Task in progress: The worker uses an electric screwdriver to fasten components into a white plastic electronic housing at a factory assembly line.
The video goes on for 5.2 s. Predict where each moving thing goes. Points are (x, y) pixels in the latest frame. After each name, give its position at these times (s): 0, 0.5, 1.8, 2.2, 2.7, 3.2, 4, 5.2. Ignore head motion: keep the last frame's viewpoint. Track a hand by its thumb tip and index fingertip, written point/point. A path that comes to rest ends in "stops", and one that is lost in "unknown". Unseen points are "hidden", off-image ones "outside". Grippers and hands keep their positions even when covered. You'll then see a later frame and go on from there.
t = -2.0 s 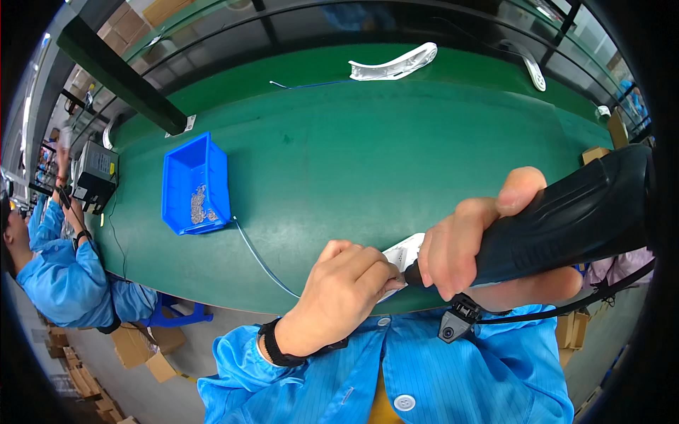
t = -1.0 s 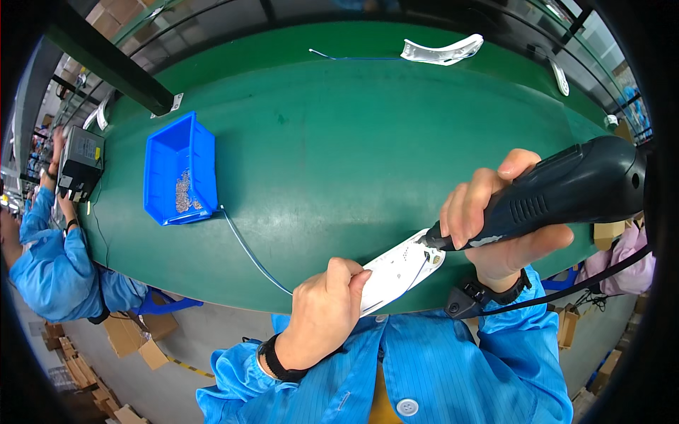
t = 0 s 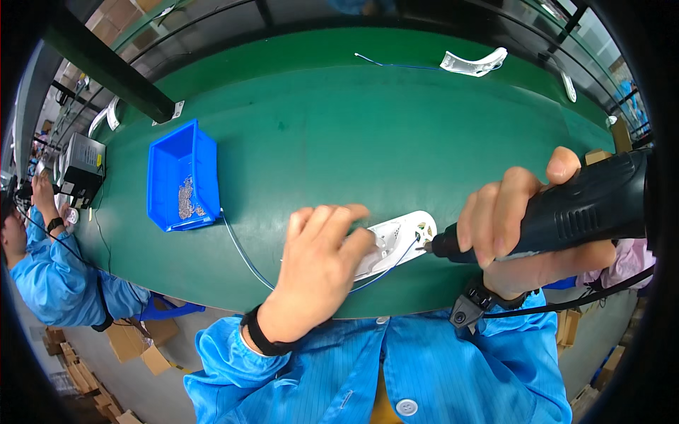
black electric screwdriver: (552, 215) (532, 237) (395, 249) (398, 203) (378, 231) (395, 196) (372, 182) (337, 78)
white curved plastic housing with wire: (366, 250) (366, 250) (366, 250) (366, 250) (366, 250) (330, 241) (319, 238) (316, 21)
left hand: (366, 250)/(363, 245) (390, 267)/(381, 261) (157, 164)/(158, 160) (206, 200)/(202, 197) (304, 252)/(301, 243) (265, 211)/(259, 180) (277, 201)/(274, 200) (183, 179)/(185, 177)
right hand: (610, 264)/(555, 138) (578, 304)/(514, 186) (392, 323)/(341, 207) (411, 279)/(344, 165) (409, 307)/(343, 179) (420, 265)/(359, 151) (378, 238)/(344, 163) (347, 51)/(347, 22)

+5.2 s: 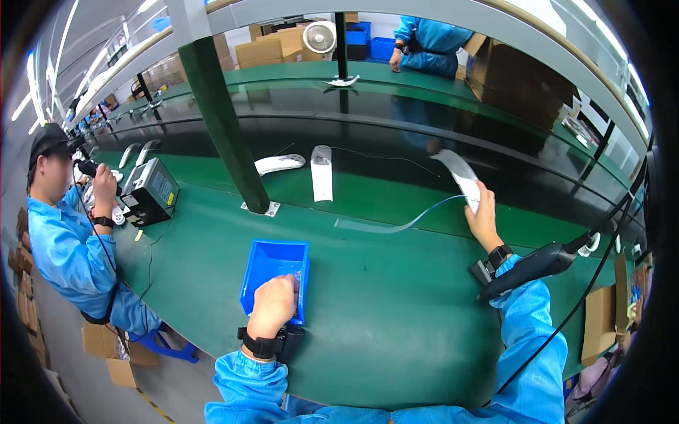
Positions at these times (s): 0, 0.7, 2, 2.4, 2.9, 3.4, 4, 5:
black electric screwdriver: (530, 269) (530, 269) (530, 269) (530, 269) (530, 269) (530, 269) (534, 312) (523, 328)
white curved plastic housing with wire: (463, 177) (527, 232) stops
white curved plastic housing with wire: (321, 173) (321, 173) (404, 365) (409, 366) (417, 357) (410, 353) (423, 349) (424, 331)
left hand: (289, 291)/(290, 290) (296, 278)/(291, 280) (388, 311)/(386, 308) (414, 344)/(410, 340) (420, 342)/(419, 337) (410, 336)/(410, 331) (425, 359)/(428, 355) (430, 359)/(430, 356)
right hand: (471, 209)/(480, 182) (384, 201)/(368, 180) (369, 364)/(391, 336) (440, 368)/(436, 357) (438, 370)/(425, 360) (484, 300)/(461, 294) (549, 318)/(522, 280) (543, 352)/(508, 306)

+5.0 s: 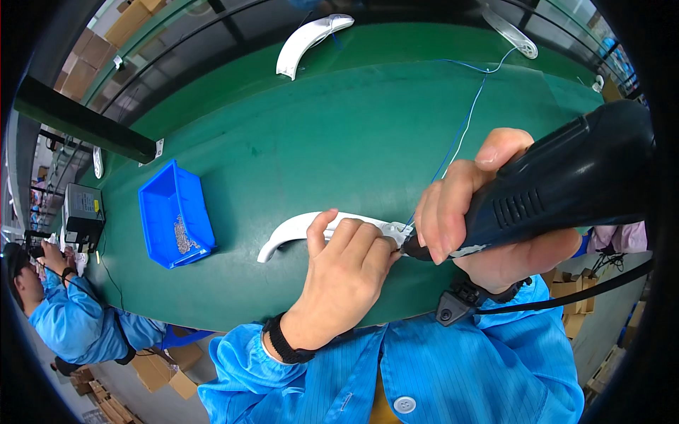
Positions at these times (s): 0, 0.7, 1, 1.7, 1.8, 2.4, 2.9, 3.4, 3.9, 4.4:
black electric screwdriver: (536, 191) (544, 191) (548, 194) (526, 173) (518, 167) (503, 164) (517, 179) (504, 221) (504, 222) (500, 232)
white curved plastic housing with wire: (331, 224) (337, 217) (344, 213) (360, 249) (359, 250) (357, 253) (355, 254) (350, 257) stops
left hand: (389, 254)/(384, 252) (389, 247)/(390, 242) (383, 243)/(381, 241) (368, 254)/(367, 248) (367, 253)/(367, 247) (371, 252)/(369, 247) (372, 256)/(370, 251) (376, 260)/(373, 255) (364, 263)/(370, 232) (357, 258)/(370, 227)
right hand: (587, 247)/(479, 138) (610, 235)/(531, 120) (608, 242)/(528, 123) (577, 218)/(482, 130) (563, 217)/(468, 134) (535, 205)/(443, 142) (561, 221)/(453, 139) (547, 299)/(450, 192) (540, 282)/(459, 186) (519, 297)/(442, 203)

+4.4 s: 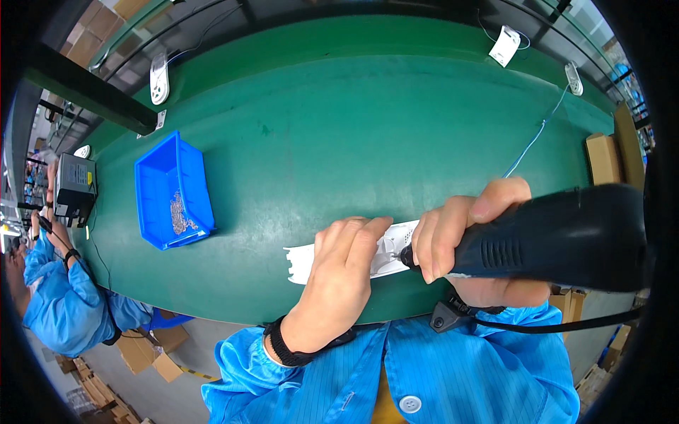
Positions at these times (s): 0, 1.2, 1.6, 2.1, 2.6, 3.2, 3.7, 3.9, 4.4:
black electric screwdriver: (528, 242) (507, 238) (512, 225) (532, 217) (529, 205) (515, 201) (517, 211) (521, 205) (512, 204)
white curved plastic housing with wire: (363, 252) (350, 254) (350, 254) (362, 242) (360, 239) (352, 224) stops
left hand: (366, 253)/(385, 222) (191, 201)/(190, 202) (228, 217)/(227, 218) (380, 253)/(378, 244) (368, 249)/(366, 249) (374, 248)/(376, 241) (378, 253)/(373, 229) (382, 247)/(363, 193) (380, 249)/(361, 204)
right hand: (544, 309)/(480, 206) (510, 303)/(457, 209) (512, 286)/(444, 183) (566, 287)/(500, 174) (562, 264)/(476, 159) (569, 242)/(490, 145) (550, 273)/(487, 167) (549, 263)/(487, 162) (533, 250)/(473, 169)

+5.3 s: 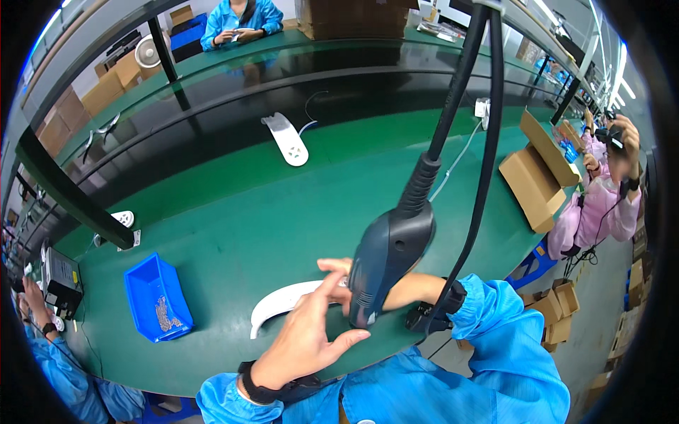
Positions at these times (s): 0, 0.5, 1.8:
white curved plastic housing with wire: (300, 294) (356, 108) (400, 112)
white curved plastic housing with wire: (286, 140) (286, 140) (281, 332)
left hand: (366, 339)/(346, 279) (363, 333)/(362, 301) (169, 297)/(167, 299)
right hand: (344, 310)/(322, 282) (380, 143)/(383, 122) (351, 315)/(307, 290)

